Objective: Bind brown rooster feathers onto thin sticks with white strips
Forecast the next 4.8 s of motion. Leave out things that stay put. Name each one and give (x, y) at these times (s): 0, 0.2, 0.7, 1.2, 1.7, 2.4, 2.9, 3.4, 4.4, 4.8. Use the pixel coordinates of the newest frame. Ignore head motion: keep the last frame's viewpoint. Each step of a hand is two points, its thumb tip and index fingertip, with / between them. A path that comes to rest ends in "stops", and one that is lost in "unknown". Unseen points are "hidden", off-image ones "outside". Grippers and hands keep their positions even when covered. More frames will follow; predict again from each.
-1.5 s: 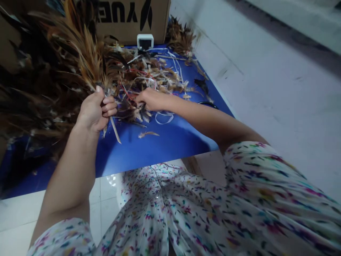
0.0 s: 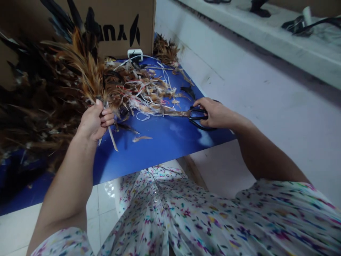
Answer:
brown and black feather bundle on a stick: (91, 73) (91, 72) (93, 73) (92, 72) (92, 73) (95, 74) (97, 73) (104, 75) (118, 72) (120, 71)
black-handled scissors: (190, 114) (202, 115) (186, 133) (188, 131) (188, 131) (188, 131) (187, 130) (186, 127) stops
tangle of white strips and feather scraps: (143, 92) (143, 92) (143, 92) (143, 92) (146, 92) (149, 95) (149, 95) (149, 95) (155, 92) (156, 92)
left hand: (100, 97)/(101, 109) (100, 98)/(100, 109) (103, 100)/(102, 110) (102, 101)/(101, 110) (102, 101)/(101, 110) (105, 103)/(103, 111) (107, 103)/(105, 111) (112, 104)/(111, 112) (126, 95)/(123, 107) (128, 98)/(126, 108)
right hand: (201, 121)/(192, 107) (209, 123)/(202, 107) (198, 137)/(187, 126) (149, 157)/(134, 149) (151, 105)/(149, 102) (169, 101)/(167, 98) (178, 135)/(176, 126) (177, 114)/(174, 110) (172, 91)/(166, 89) (173, 88)/(168, 84)

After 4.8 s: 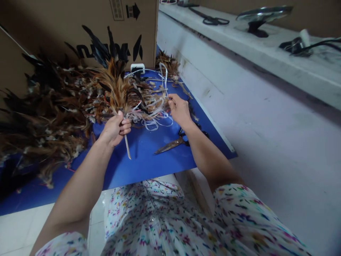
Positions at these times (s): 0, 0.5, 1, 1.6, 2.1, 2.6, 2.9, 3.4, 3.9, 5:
right hand: (170, 102)/(165, 97) (166, 105)/(163, 104) unknown

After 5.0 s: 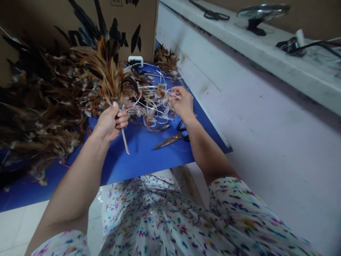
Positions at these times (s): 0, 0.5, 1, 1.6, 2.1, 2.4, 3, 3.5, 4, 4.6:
brown and black feather bundle on a stick: (110, 74) (109, 73) (100, 69) (86, 71) (88, 71) (91, 70) (99, 70) (110, 75) (108, 73) (122, 75)
tangle of white strips and feather scraps: (152, 104) (151, 102) (149, 100) (147, 98) (143, 106) (148, 98) stops
thin white binding strip: hidden hidden hidden (137, 95) (140, 90) (144, 88) (147, 87) (135, 109) stops
left hand: (117, 97)/(115, 112) (117, 97)/(115, 111) (111, 97)/(112, 109) (101, 92)/(103, 106) (102, 92)/(102, 107) (104, 93)/(105, 107) (112, 96)/(111, 109) (119, 101)/(121, 111) (119, 101)/(126, 108) (128, 103)/(130, 114)
right hand: (169, 97)/(169, 91) (161, 104)/(158, 103) (150, 114)/(146, 115) (134, 110)/(133, 113) (141, 93)/(146, 95) (145, 90)/(154, 95) (152, 86)/(160, 92) (139, 109)/(141, 112) stops

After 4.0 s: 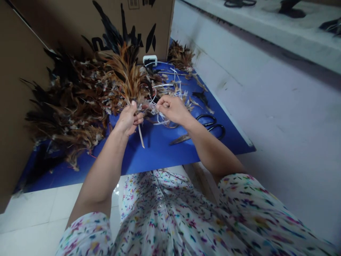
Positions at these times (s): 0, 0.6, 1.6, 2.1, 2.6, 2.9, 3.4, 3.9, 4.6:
brown and black feather bundle on a stick: (128, 73) (140, 74) (145, 74) (162, 68) (177, 63) (174, 66) (150, 63) (159, 61) (153, 70)
thin white binding strip: (151, 106) (152, 106) (153, 115) (152, 104) (143, 107) (142, 106) (155, 119) (152, 113) (150, 111)
left hand: (137, 99)/(143, 105) (145, 100)/(147, 111) (148, 106)/(143, 111) (152, 112)/(149, 116) (157, 117)/(153, 117) (158, 116)/(153, 120) (153, 102)/(144, 116) (153, 105)/(143, 118) (152, 102)/(143, 113)
right hand: (157, 107)/(158, 109) (157, 106)/(158, 108) (161, 114)/(161, 116) (156, 96)/(160, 98) (140, 96)/(145, 102) (122, 93)/(125, 98) (162, 122)/(160, 123) unknown

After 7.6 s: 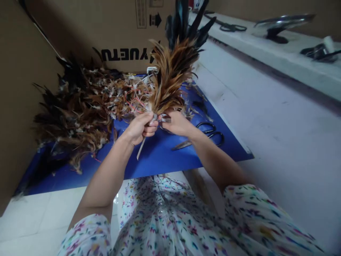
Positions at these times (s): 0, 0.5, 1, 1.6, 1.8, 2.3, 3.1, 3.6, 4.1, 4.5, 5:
brown and black feather bundle on a stick: (168, 77) (174, 77) (179, 77) (170, 79) (169, 82) (166, 84) (169, 85) (173, 85) (168, 87) (163, 90) (159, 97)
left hand: (158, 112)/(157, 119) (156, 114)/(160, 121) (158, 116)/(160, 123) (154, 114)/(157, 120) (154, 113)/(157, 119) (156, 113)/(152, 120) (157, 118)/(156, 121) (159, 119)/(159, 125) (153, 119)/(153, 124) (155, 112)/(150, 117) (158, 115)/(154, 118)
right hand: (161, 123)/(161, 123) (153, 119)/(161, 121) (154, 123)/(159, 126) (156, 117)/(159, 118) (158, 117)/(160, 119) (158, 117)/(157, 118) (155, 113)/(158, 120) (160, 110)/(164, 116) (161, 110)/(168, 115) (159, 114)/(166, 118) (155, 116)/(166, 120)

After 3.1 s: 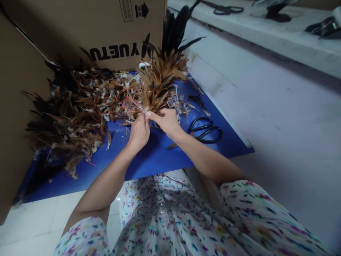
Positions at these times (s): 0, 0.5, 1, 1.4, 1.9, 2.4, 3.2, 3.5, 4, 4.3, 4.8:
brown and black feather bundle on a stick: (158, 81) (162, 81) (157, 83) (152, 88) (149, 96) (148, 102) (148, 104) (147, 104) (148, 99) (147, 89) (147, 87)
thin white binding strip: (147, 113) (152, 113) (151, 115) (149, 116) (149, 116) (151, 121) (152, 125) (153, 124) (150, 120) (147, 116) (145, 115)
left hand: (149, 117)/(148, 121) (151, 118)/(151, 125) (145, 118)/(145, 124) (145, 111)/(142, 117) (149, 114)/(145, 118) (152, 119)/(149, 122) (152, 122)/(150, 123) (153, 123)/(150, 123) (151, 118)/(148, 120) (149, 115)/(146, 118) (145, 113)/(142, 115)
right hand: (146, 113)/(151, 119) (150, 109)/(156, 114) (150, 109)/(159, 114) (150, 113)/(158, 117) (147, 115)/(159, 118) (148, 121)/(162, 122) (154, 125)/(154, 126) (156, 124)/(154, 126) (148, 124)/(152, 124) (143, 117)/(149, 120) (146, 117)/(148, 119)

